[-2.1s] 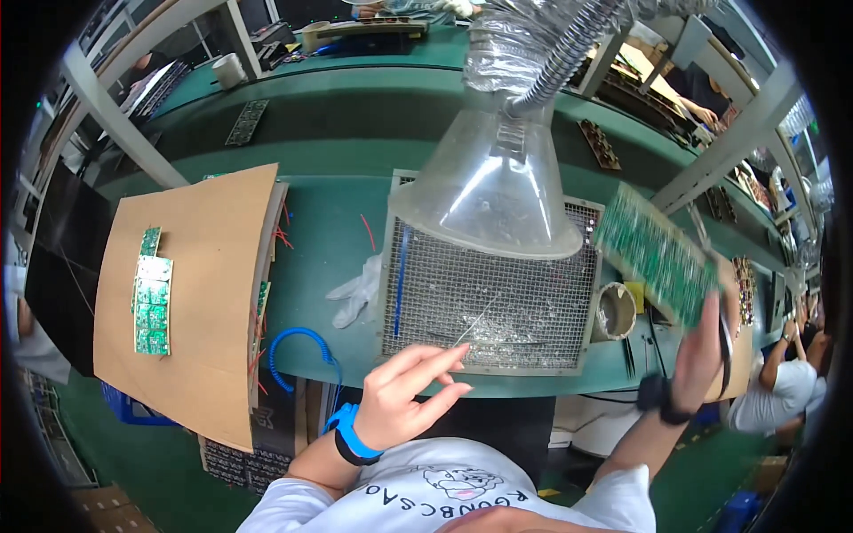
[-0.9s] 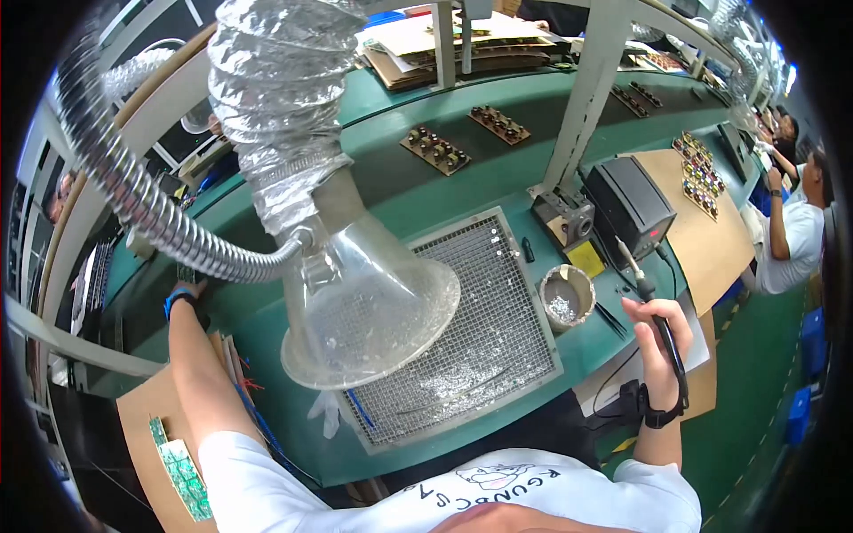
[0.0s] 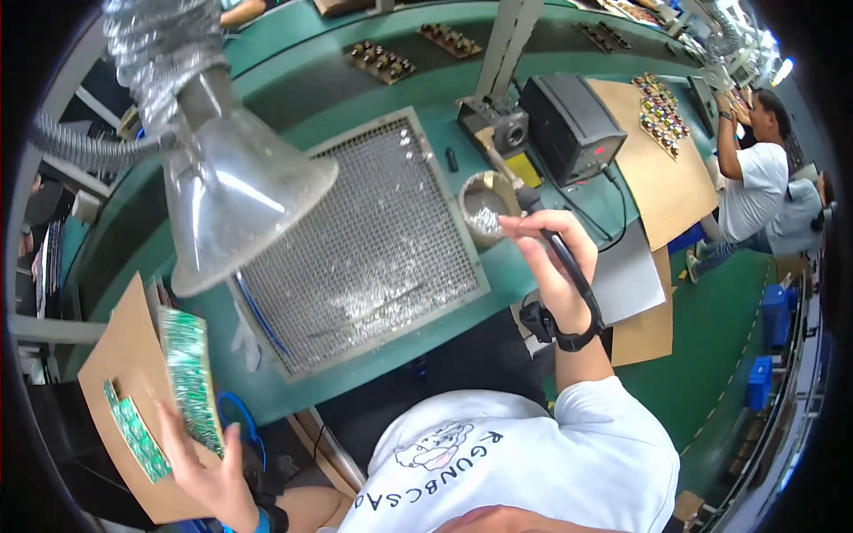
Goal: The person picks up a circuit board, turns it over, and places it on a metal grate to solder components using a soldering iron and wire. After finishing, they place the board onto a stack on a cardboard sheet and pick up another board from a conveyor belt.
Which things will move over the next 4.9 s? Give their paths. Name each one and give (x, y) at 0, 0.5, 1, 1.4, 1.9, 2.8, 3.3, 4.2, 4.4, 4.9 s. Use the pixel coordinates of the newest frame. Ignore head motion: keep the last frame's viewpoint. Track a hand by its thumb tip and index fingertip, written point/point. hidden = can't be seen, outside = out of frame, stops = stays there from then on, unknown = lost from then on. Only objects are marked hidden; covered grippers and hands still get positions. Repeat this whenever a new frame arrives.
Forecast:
green circuit board panel: (189, 377) (358, 288) stops
black-handled soldering iron: (536, 213) (460, 225) (456, 241) (483, 245) (487, 248) (434, 328) (476, 325) (540, 256) (541, 256) (534, 262)
thin silver solder wire: hidden (302, 231) (313, 238) (367, 277) (443, 328) (382, 289) (366, 301) (397, 286) (397, 279) (389, 299)
left hand: (222, 418)/(156, 394) (339, 335)/(310, 259) (340, 333)/(321, 264) (350, 346)/(341, 302) (406, 358)/(408, 340) (361, 332)/(362, 320) (349, 343)/(347, 331) (373, 331)/(373, 315) (376, 322)/(378, 306) (366, 346)/(367, 329)
right hand: (521, 241)/(524, 222) (438, 270)/(443, 237) (437, 281)/(439, 251) (459, 288)/(467, 257) (479, 281)/(492, 248) (429, 330)/(417, 302) (475, 324)/(461, 297) (538, 273)/(545, 252) (542, 270)/(548, 246) (537, 277)/(542, 252)

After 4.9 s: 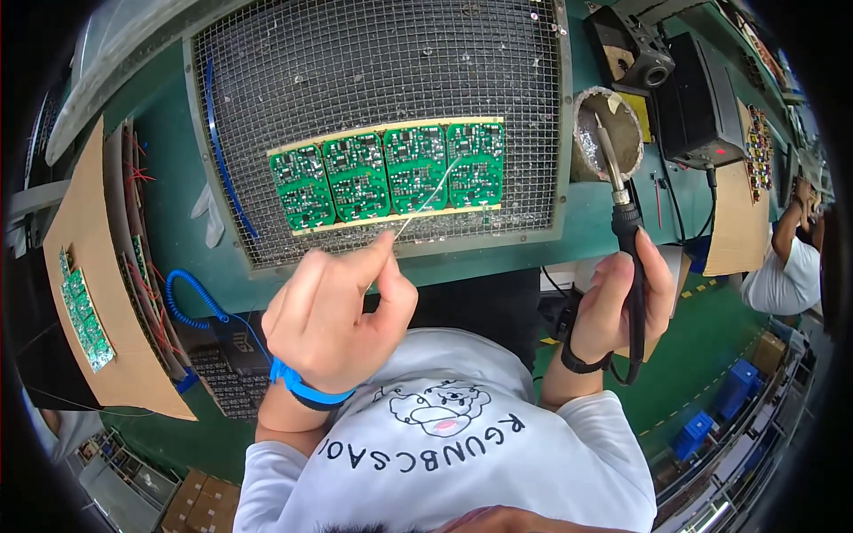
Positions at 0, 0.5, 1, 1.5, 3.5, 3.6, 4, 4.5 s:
black-handled soldering iron: (628, 233) (626, 239) (572, 261) (434, 264) (619, 215) (624, 217) (640, 219) (631, 216)
thin silver solder wire: (428, 200) (405, 200) (369, 182) (372, 182) (369, 182) (373, 180) (399, 195) (329, 205)
left hand: (371, 259)/(382, 238) (350, 256)/(357, 240) (321, 242)/(320, 225) (324, 241)/(324, 225) (321, 244)/(318, 225) (323, 243)/(320, 223) (346, 249)/(348, 234) (287, 262)/(284, 244)
right hand: (623, 252)/(643, 227) (612, 265)/(633, 244) (559, 283)/(588, 249) (429, 273)/(435, 238) (618, 230)/(634, 210) (616, 222)/(631, 202) (628, 241)/(644, 221) (625, 234)/(635, 214)

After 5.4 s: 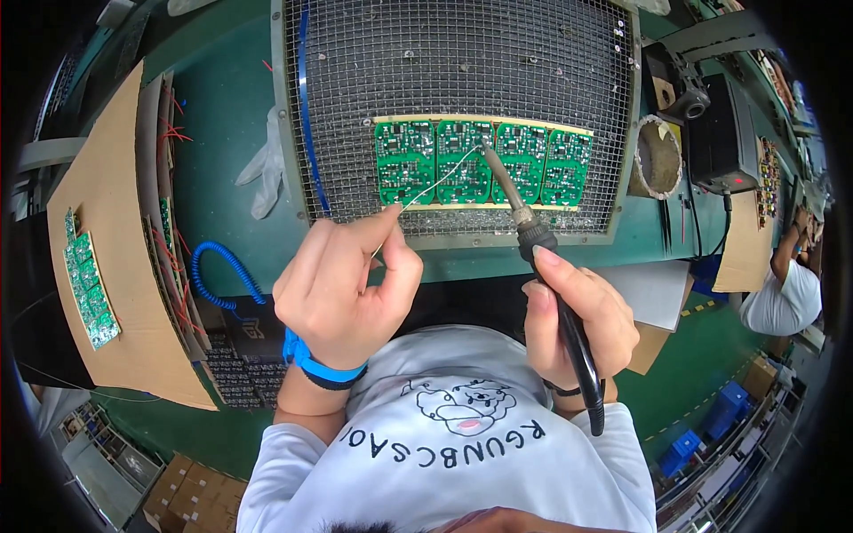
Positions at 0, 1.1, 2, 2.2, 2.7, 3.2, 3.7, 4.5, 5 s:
black-handled soldering iron: (542, 253) (669, 225) (668, 233) (666, 233) (649, 254) (568, 248) (587, 259) (494, 238) (479, 250)
thin silver solder wire: hidden (428, 180) (422, 177) (452, 195) (435, 188) (430, 184) (366, 176) (378, 177) (379, 178)
right hand: (528, 280)/(542, 246) (655, 239)/(666, 222) (657, 254)/(676, 235) (660, 254)/(677, 234) (645, 272)/(659, 249) (564, 276)/(580, 244) (595, 292)/(602, 258) (525, 296)/(512, 233) (479, 336)/(499, 242)

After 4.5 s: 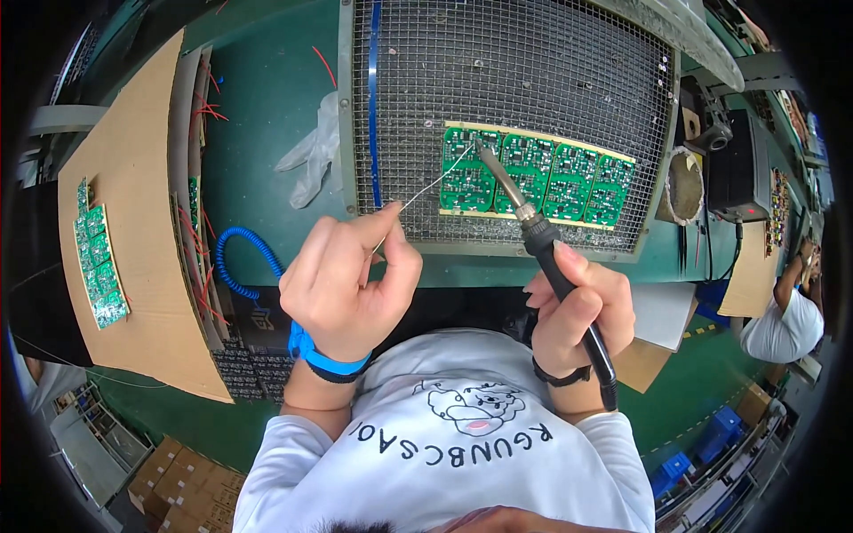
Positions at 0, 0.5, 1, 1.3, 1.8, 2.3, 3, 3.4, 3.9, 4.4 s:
black-handled soldering iron: (545, 251) (532, 261) (643, 290) (682, 251) (695, 256) (697, 259) (690, 259) (689, 261) (686, 254) (677, 250)
thin silver solder wire: (437, 180) (437, 181) (434, 195) (478, 262) (542, 370) (522, 430) (512, 420) (358, 276) (421, 197) (305, 134)
left hand: (383, 225)/(389, 211) (382, 229)/(388, 215) (377, 241)/(382, 223) (467, 257)/(457, 226) (622, 433)/(621, 434) (639, 435)/(635, 454) (603, 464)/(607, 442) (484, 298)/(520, 252) (364, 234)/(392, 196) (315, 234)/(294, 177)
right hand: (573, 306)/(558, 247) (530, 341)/(546, 254) (637, 353)/(653, 305) (682, 261)/(686, 249) (692, 277)/(695, 264) (696, 280)/(701, 267) (689, 281)/(692, 268) (688, 280)/(691, 267) (685, 274)/(687, 260) (661, 251)/(675, 231)

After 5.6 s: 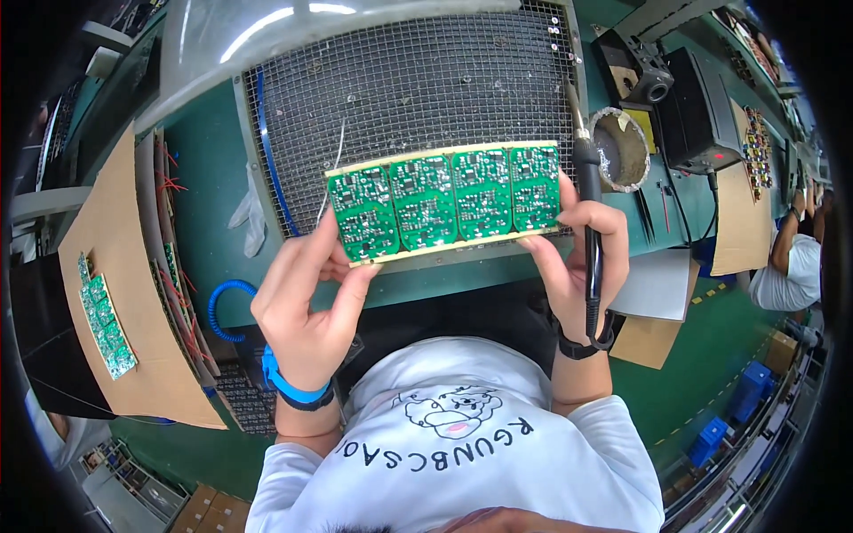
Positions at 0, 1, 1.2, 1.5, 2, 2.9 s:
green circuit board panel: (449, 201) (487, 254) (643, 159) outside outside outside
green circuit board panel: hidden (114, 53) (114, 53) (114, 53) outside hidden
black-handled soldering iron: (588, 173) (573, 196) (736, 227) (646, 17) (709, 250) (726, 179)
thin silver solder wire: (335, 163) (176, 114) (147, 109) (110, 103) hidden hidden
left hand: (366, 263)/(331, 205) (384, 295)/(360, 240) (345, 294)/(318, 243) (171, 163)/(137, 125) outside (168, 11)/outside
right hand: (524, 238)/(562, 215) (585, 268)/(594, 219) (716, 239)/(724, 190) outside (720, 258)/(705, 191) (724, 216)/(706, 133)

